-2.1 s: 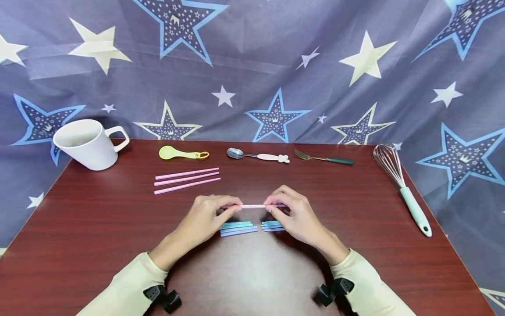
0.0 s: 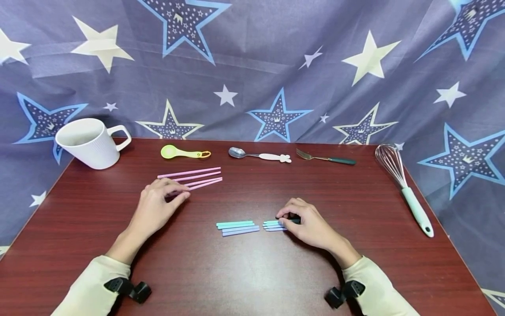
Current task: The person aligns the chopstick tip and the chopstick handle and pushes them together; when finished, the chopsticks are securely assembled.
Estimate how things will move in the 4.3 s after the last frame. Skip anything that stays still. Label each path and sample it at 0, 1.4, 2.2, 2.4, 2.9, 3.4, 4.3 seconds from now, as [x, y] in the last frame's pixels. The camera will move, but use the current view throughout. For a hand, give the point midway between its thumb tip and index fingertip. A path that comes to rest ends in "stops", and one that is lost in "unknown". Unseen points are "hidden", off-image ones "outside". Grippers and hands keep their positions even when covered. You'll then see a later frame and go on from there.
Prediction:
teal chopstick handle: [235, 223] [235, 223] [233, 224] [234, 224] [233, 224] [228, 211] [238, 199]
teal chopstick tip: [279, 221] [279, 221] [281, 222] [281, 222] [282, 220] [289, 208] [280, 198]
left hand: [186, 192] [234, 224] [233, 225] [232, 225] [232, 223] [227, 211] [236, 199]
right hand: [273, 219] [273, 223] [273, 222] [273, 222] [273, 220] [280, 208] [271, 200]

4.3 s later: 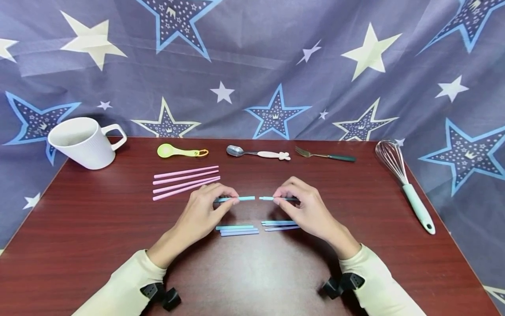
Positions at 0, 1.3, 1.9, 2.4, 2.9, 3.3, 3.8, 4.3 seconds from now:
teal chopstick handle: [236, 199] [239, 204] [239, 208] [239, 206] [232, 205] [206, 201] [180, 196] [172, 198]
teal chopstick tip: [278, 198] [274, 203] [272, 206] [273, 205] [271, 204] [244, 196] [215, 189] [207, 188]
left hand: [234, 199] [238, 204] [239, 209] [236, 206] [218, 206] [191, 202] [167, 196] [158, 199]
right hand: [269, 199] [263, 204] [262, 207] [263, 206] [267, 205] [278, 210] [272, 222] [272, 222]

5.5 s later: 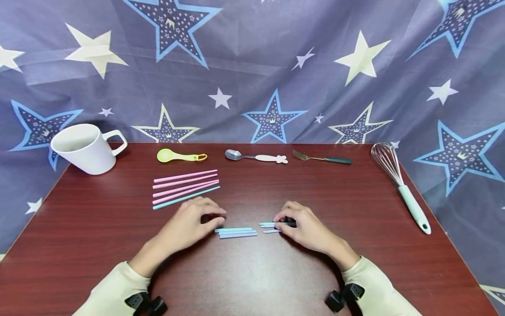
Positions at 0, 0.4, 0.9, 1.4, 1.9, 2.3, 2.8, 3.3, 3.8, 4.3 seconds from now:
teal chopstick handle: [234, 230] [234, 230] [234, 230] [232, 224] [229, 206] [231, 206] [233, 208] [235, 209] stops
teal chopstick tip: [277, 224] [277, 224] [278, 225] [278, 225] [283, 206] [277, 205] [275, 206] [274, 207] stops
left hand: [220, 216] [233, 229] [235, 230] [232, 222] [228, 205] [230, 207] [232, 209] [233, 211] stops
right hand: [270, 223] [269, 224] [270, 224] [270, 223] [276, 207] [270, 206] [269, 207] [267, 208] stops

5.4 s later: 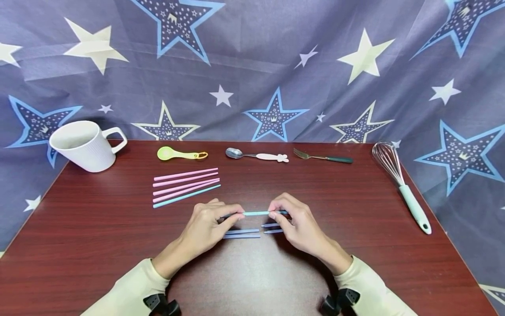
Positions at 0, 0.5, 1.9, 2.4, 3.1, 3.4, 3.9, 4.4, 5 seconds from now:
teal chopstick handle: [241, 214] [237, 215] [179, 208] [171, 207] stops
teal chopstick tip: [275, 212] [275, 212] [217, 197] stops
blue chopstick tip: [275, 225] [275, 225] [275, 225] [275, 225] [275, 225] [275, 225] [275, 225] [282, 222] [283, 217]
left hand: [240, 216] [236, 215] [164, 210] [157, 211] [164, 210] [200, 217] [232, 228] [233, 227] [229, 222]
right hand: [264, 212] [265, 214] [273, 223] [274, 222] [273, 222] [273, 222] [273, 222] [273, 221] [275, 217]

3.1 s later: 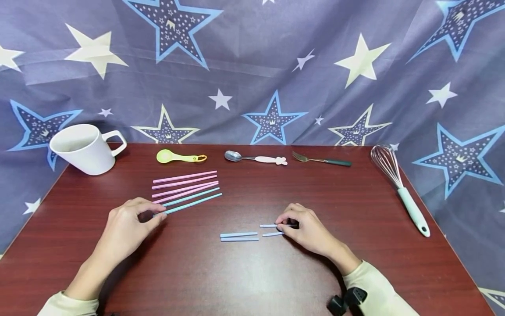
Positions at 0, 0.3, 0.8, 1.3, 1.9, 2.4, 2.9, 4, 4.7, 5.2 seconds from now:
blue chopstick handle: [238, 234] [238, 234] [238, 234] [238, 230] [235, 226] [234, 208] [235, 209] [238, 213] [240, 214] [240, 216]
blue chopstick tip: [277, 226] [277, 226] [277, 226] [278, 224] [279, 220] [279, 207] [274, 209] [274, 212] stops
left hand: [163, 213] [199, 220] [231, 230] [231, 229] [228, 225] [224, 210] [224, 210] [227, 213] [230, 217] [232, 218]
right hand: [272, 225] [272, 225] [272, 224] [272, 224] [273, 219] [275, 207] [270, 208] [268, 212] stops

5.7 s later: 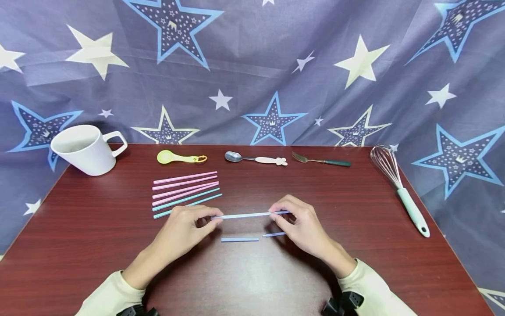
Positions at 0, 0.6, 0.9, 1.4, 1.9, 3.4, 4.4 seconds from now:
blue chopstick handle: [230, 217] [194, 215] [183, 218] [174, 219] [172, 220] stops
blue chopstick tip: [269, 213] [232, 208] [219, 209] [207, 207] [206, 207] [215, 206] [215, 206]
blue chopstick handle: [240, 240] [240, 240] [240, 240] [240, 240] [240, 240] [236, 236] [237, 205]
blue chopstick tip: [279, 233] [279, 233] [279, 233] [279, 233] [279, 233] [281, 233] [281, 204]
left hand: [217, 218] [180, 218] [170, 220] [164, 222] [164, 221] [226, 235] [225, 206]
right hand: [265, 214] [274, 221] [271, 232] [271, 233] [272, 234] [275, 232] [275, 205]

